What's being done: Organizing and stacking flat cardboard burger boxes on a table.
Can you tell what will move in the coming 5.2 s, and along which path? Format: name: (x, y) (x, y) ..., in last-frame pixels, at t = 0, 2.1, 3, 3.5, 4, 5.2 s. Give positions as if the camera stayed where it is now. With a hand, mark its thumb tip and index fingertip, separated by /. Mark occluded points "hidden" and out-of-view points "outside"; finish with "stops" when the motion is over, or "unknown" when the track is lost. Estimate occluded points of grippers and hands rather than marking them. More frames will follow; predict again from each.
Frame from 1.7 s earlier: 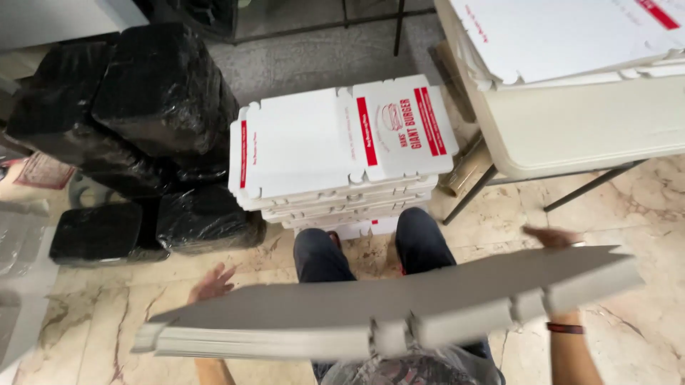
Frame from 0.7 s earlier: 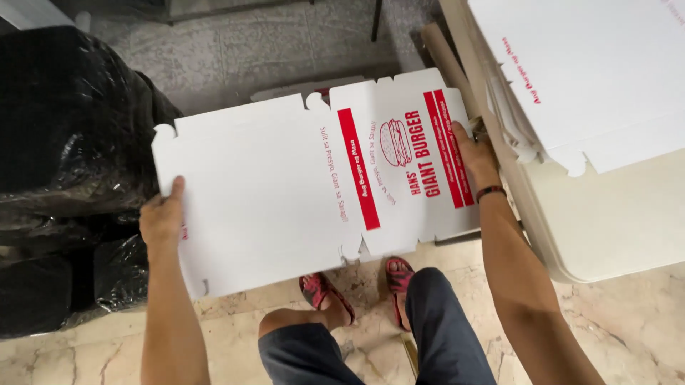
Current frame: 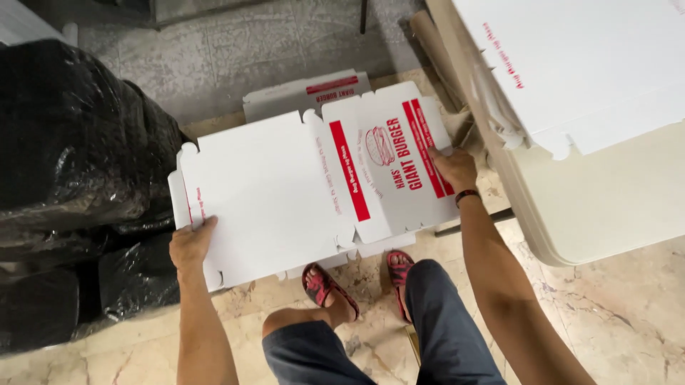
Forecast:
bundle of flat white burger boxes: (316, 182) (260, 214) stops
bundle of flat white burger boxes: (589, 64) (622, 16) (530, 155) (479, 225) (470, 218) (596, 129)
left hand: (215, 222)/(196, 232) (620, 93)/(608, 92) (362, 178)/(373, 181) (354, 256)/(345, 244) (367, 262)/(357, 244) (376, 134)/(370, 106)
right hand: (419, 152)/(443, 158) (604, 291)/(575, 270) outside/(654, 207) (613, 333)/(580, 296) outside unknown

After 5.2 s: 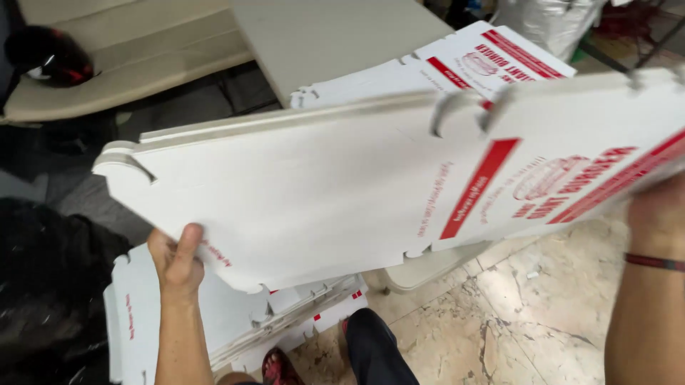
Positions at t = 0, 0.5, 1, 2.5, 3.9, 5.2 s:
bundle of flat white burger boxes: (407, 182) (421, 185) (348, 370) outside outside outside
left hand: (188, 227)/(189, 209) (237, 234)/(210, 211) outside outside outside outside

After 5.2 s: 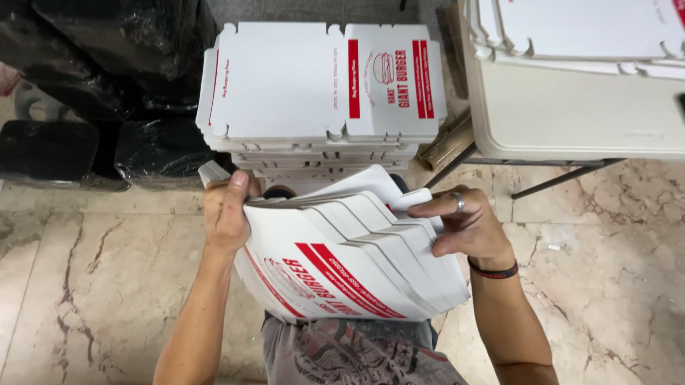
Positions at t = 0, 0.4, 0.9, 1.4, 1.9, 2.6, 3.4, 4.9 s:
right hand: (432, 259)/(413, 211) (426, 228)/(421, 185) (425, 257)/(404, 209) (427, 248)/(409, 211) (421, 217)/(413, 188) (421, 258)/(402, 212) (416, 261)/(405, 204) (405, 221)/(402, 205)

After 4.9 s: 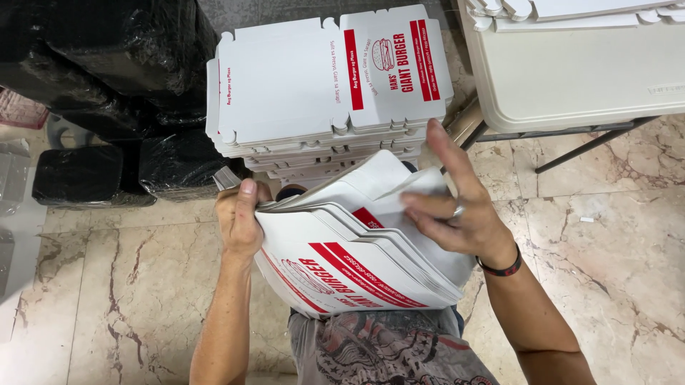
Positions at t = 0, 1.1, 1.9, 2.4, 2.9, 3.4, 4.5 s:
bundle of flat white burger boxes: (353, 241) (354, 242) (354, 242) (356, 243) (354, 243) (354, 240) (362, 198)
left hand: (249, 183)/(268, 215) (254, 184)/(273, 213) (252, 189)/(275, 216) (252, 191)/(271, 221) (254, 191)/(277, 217) (252, 191)/(274, 218) (410, 149)/(408, 144)
right hand: (407, 209)/(399, 194) (414, 244)/(391, 207) (411, 255)/(396, 211) (411, 252)/(398, 213) (413, 231)/(390, 217) (404, 257)/(392, 218) (469, 183)/(462, 183)

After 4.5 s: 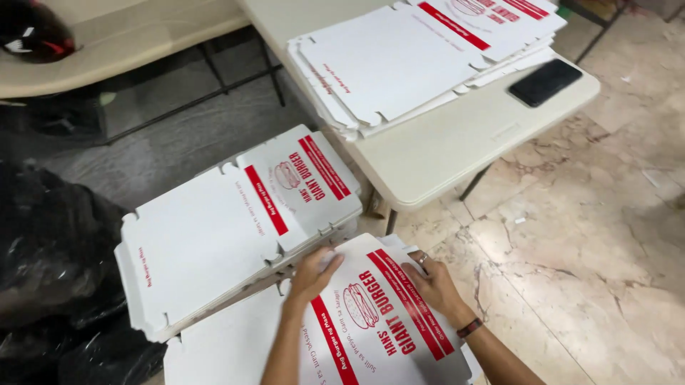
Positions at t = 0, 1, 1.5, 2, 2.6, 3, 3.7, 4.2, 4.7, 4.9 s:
bundle of flat white burger boxes: (316, 332) (331, 297) (331, 297) (309, 341) outside outside (251, 380) outside (185, 333) (193, 283)
bundle of flat white burger boxes: hidden (388, 41) (419, 51) (415, 66) stops
left hand: (339, 260)/(337, 252) (313, 178)/(276, 133) unknown
right hand: (402, 269)/(398, 270) (455, 76)/(453, 72) (448, 71)/(455, 85) (421, 241)/(425, 247) (424, 254)/(418, 241) (415, 257)/(418, 245) (428, 252)/(426, 250) (465, 268)/(443, 269) (350, 210)/(354, 229) (325, 183)/(339, 203)

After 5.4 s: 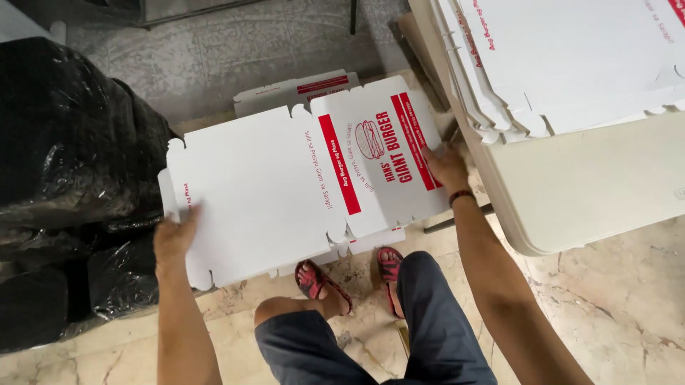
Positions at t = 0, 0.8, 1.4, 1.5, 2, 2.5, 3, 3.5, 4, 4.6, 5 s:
bundle of flat white burger boxes: (310, 182) (341, 206) stops
bundle of flat white burger boxes: (583, 59) (583, 59) (583, 59) (583, 59) (583, 59) (583, 59) (614, 30) (615, 34) (618, 35) (634, 27) (626, 32)
left hand: (198, 208)/(178, 217) (290, 183)/(245, 163) (548, 102)/(531, 94) (533, 101)/(528, 86) (525, 100)/(518, 78) (538, 139)/(529, 87) (544, 122)/(519, 97) (552, 122)/(526, 100) (554, 119)/(528, 99) (580, 91)/(561, 94) (571, 114)/(510, 76)
right hand: (421, 144)/(443, 144) (436, 235)/(458, 207) (587, 208)/(599, 181) (592, 213)/(594, 183) (580, 208)/(591, 186) (587, 208)/(588, 188) (587, 207)/(587, 188) (589, 205)/(587, 188) (593, 205)/(588, 190) outside/(655, 88) outside

